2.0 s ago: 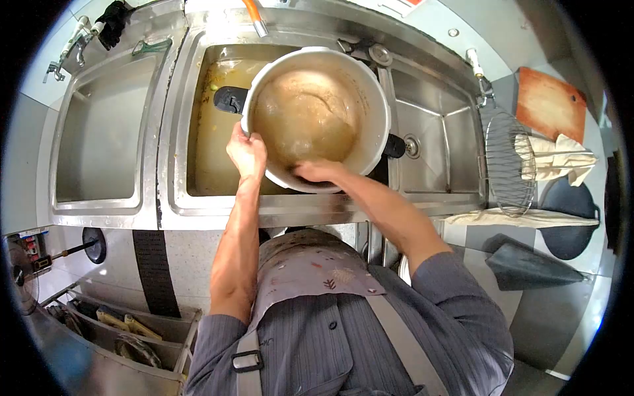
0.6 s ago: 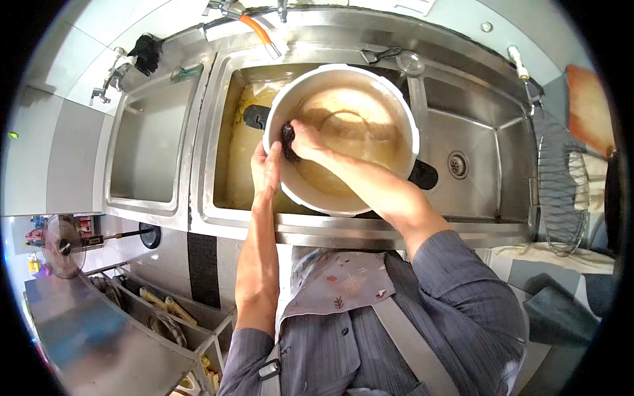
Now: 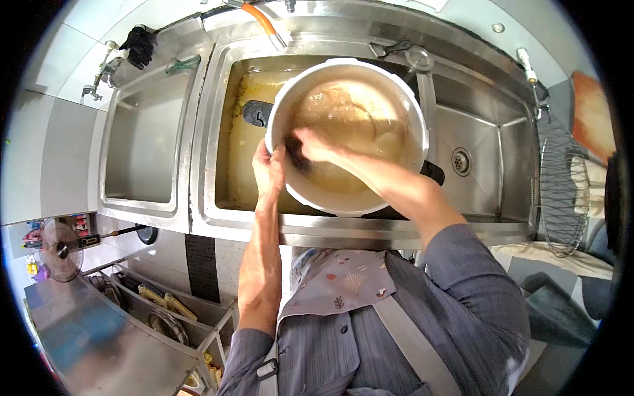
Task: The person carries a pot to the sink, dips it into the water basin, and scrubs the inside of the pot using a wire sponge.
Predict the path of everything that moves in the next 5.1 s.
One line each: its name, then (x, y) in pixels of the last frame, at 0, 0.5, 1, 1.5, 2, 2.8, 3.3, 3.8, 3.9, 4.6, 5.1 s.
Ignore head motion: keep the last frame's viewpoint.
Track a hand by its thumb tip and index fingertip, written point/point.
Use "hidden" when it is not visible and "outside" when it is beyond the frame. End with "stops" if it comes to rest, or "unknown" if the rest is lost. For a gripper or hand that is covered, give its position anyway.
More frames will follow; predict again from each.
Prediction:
dark wire sponge: (296, 154) (294, 134) (346, 187) (329, 185) (296, 155) (306, 164) (297, 128) (306, 115) (315, 102) (317, 99) (318, 172)
right hand: (305, 145)/(295, 141) (301, 126)/(294, 116) (331, 175)/(330, 176) (320, 174)/(309, 174) (295, 145)/(290, 136) (305, 148)/(296, 140) (297, 117)/(296, 107) (311, 109)/(310, 99) (321, 86)/(322, 83) (323, 82)/(325, 81) (325, 172)/(318, 163)

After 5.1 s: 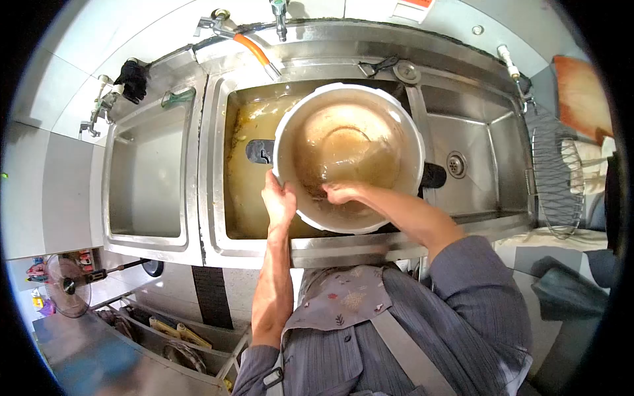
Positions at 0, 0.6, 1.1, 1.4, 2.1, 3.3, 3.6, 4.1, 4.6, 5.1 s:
large metal pot with black handles: (349, 158) (347, 160) (344, 156) (347, 159) (330, 159) (329, 155) (335, 153) (341, 151) (352, 146) (350, 146)
dark wire sponge: (321, 193) (312, 192) (302, 191) (375, 195) (310, 212) (369, 150) (326, 204) (365, 195) hidden hidden
left hand: (287, 182)/(283, 172) (285, 184)/(280, 172) (282, 183)/(277, 173) (283, 182)/(278, 171) (263, 177)/(260, 165) (284, 203)/(272, 182) (288, 199)/(277, 176) (293, 189)/(283, 169) (298, 180)/(291, 161) (298, 181)/(293, 159)
right hand: (327, 193)/(320, 185) (365, 195)/(364, 196) (298, 194)/(295, 183) (379, 201)/(377, 196) (316, 215)/(311, 207) (375, 171)/(376, 166) (325, 205)/(329, 205) (366, 194)/(366, 193) (397, 182)/(401, 179) (393, 157)/(393, 148)

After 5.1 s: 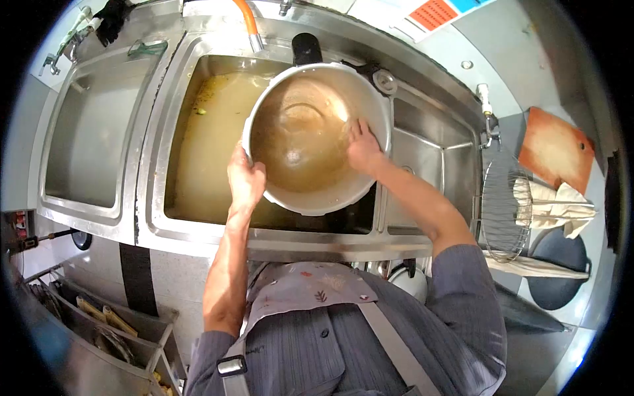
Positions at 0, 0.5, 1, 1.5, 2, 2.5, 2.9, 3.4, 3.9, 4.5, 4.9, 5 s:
large metal pot with black handles: (317, 139) (316, 138) (315, 139) (315, 141) (315, 142) (316, 144) (315, 141) (304, 129) (298, 124) (294, 132) (303, 159) (306, 159)
left hand: (254, 164)/(253, 140) (253, 162)/(251, 139) (253, 161)/(250, 137) (253, 165)/(249, 137) (254, 166)/(249, 133) (254, 167)/(249, 133) (253, 165)/(249, 141) (253, 154)/(232, 139) (242, 153)/(224, 127) (220, 137)/(216, 115) (236, 134)/(239, 106) (239, 134)/(244, 106)
right hand: (351, 159)/(352, 150) (338, 177)/(344, 174) (305, 194)/(299, 188) (348, 160)/(349, 153) (278, 185)/(278, 187) (344, 168)/(342, 161) (296, 193)/(297, 189) (252, 174)/(245, 174) (245, 169)/(239, 169) (324, 138)/(322, 130) (321, 189)/(320, 188) (332, 182)/(331, 180)

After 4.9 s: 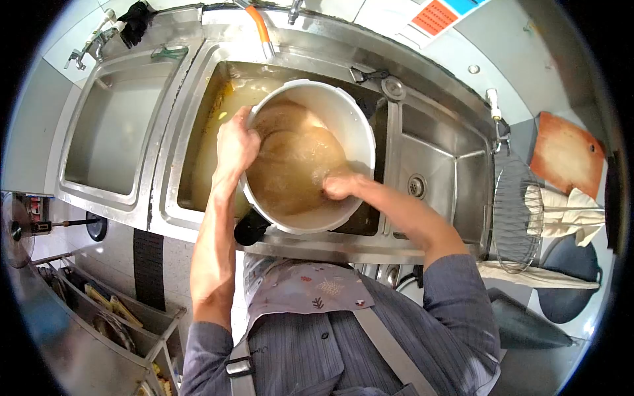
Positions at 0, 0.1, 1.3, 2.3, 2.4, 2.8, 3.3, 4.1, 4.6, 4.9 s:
large metal pot with black handles: (308, 156) (310, 157) (317, 160) (313, 159) (313, 159) (315, 159) (317, 161) (327, 160) stops
dark wire sponge: hidden hidden hidden hidden hidden hidden hidden hidden (326, 165) (305, 212)
left hand: (246, 131)/(250, 106) (248, 131)/(255, 107) (254, 137)/(260, 111) (254, 141)/(258, 116) (254, 141)/(258, 116) (256, 140)/(260, 114) (255, 145)/(256, 118) (261, 149)/(263, 123) (259, 157)/(258, 127) (260, 156)/(259, 124)
right hand: (330, 191)/(330, 192) (340, 184)/(340, 183) (354, 162)/(351, 156) (351, 176)/(351, 169) (321, 213)/(325, 209) (260, 192)/(258, 195) (343, 165)/(342, 160) (277, 198)/(270, 191) (332, 159)/(332, 160) (295, 203)/(297, 205)

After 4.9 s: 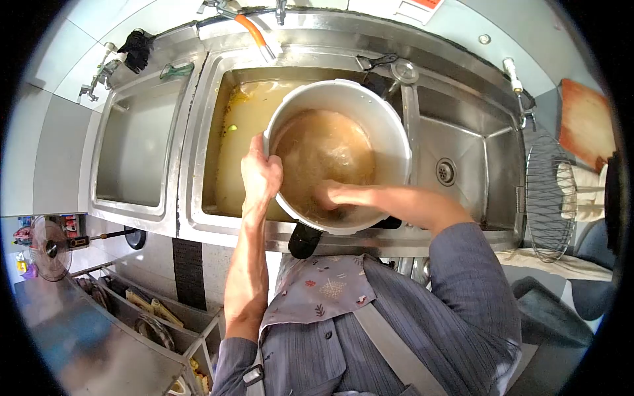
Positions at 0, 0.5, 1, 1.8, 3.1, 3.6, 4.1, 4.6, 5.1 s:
dark wire sponge: (329, 208) (340, 151) (292, 157) (289, 192) (286, 134) (271, 158) (270, 150) (286, 133) (279, 189)
right hand: (318, 200)/(321, 201) (340, 135)/(341, 134) (301, 153)/(300, 151) (301, 199)/(300, 197) (293, 128)/(293, 128) (273, 150)/(273, 151) (275, 147)/(276, 136) (292, 126)/(293, 125) (278, 181)/(271, 178)

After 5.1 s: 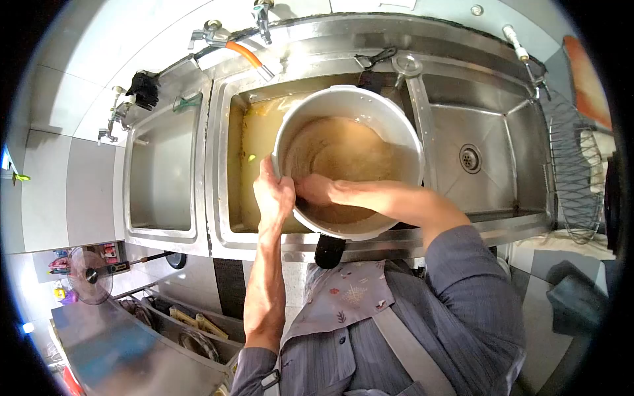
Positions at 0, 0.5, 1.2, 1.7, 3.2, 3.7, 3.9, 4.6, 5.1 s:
dark wire sponge: (302, 201) (303, 142) (320, 212) (293, 177) hidden hidden hidden hidden hidden
left hand: (282, 177)/(274, 154) (283, 177)/(273, 151) (281, 175)/(273, 151) (283, 175)/(276, 150) (280, 172)/(274, 148) (281, 172)/(272, 148) (280, 170)/(271, 146) (281, 173)/(273, 149) (278, 169)/(270, 141)
right hand: (300, 193)/(293, 190) (311, 136)/(309, 129) (328, 210)/(314, 210) (293, 169)/(289, 169) (300, 187)/(298, 185) (371, 150)/(372, 147) (368, 190)/(368, 187) (350, 155)/(349, 153) (327, 138)/(330, 132)

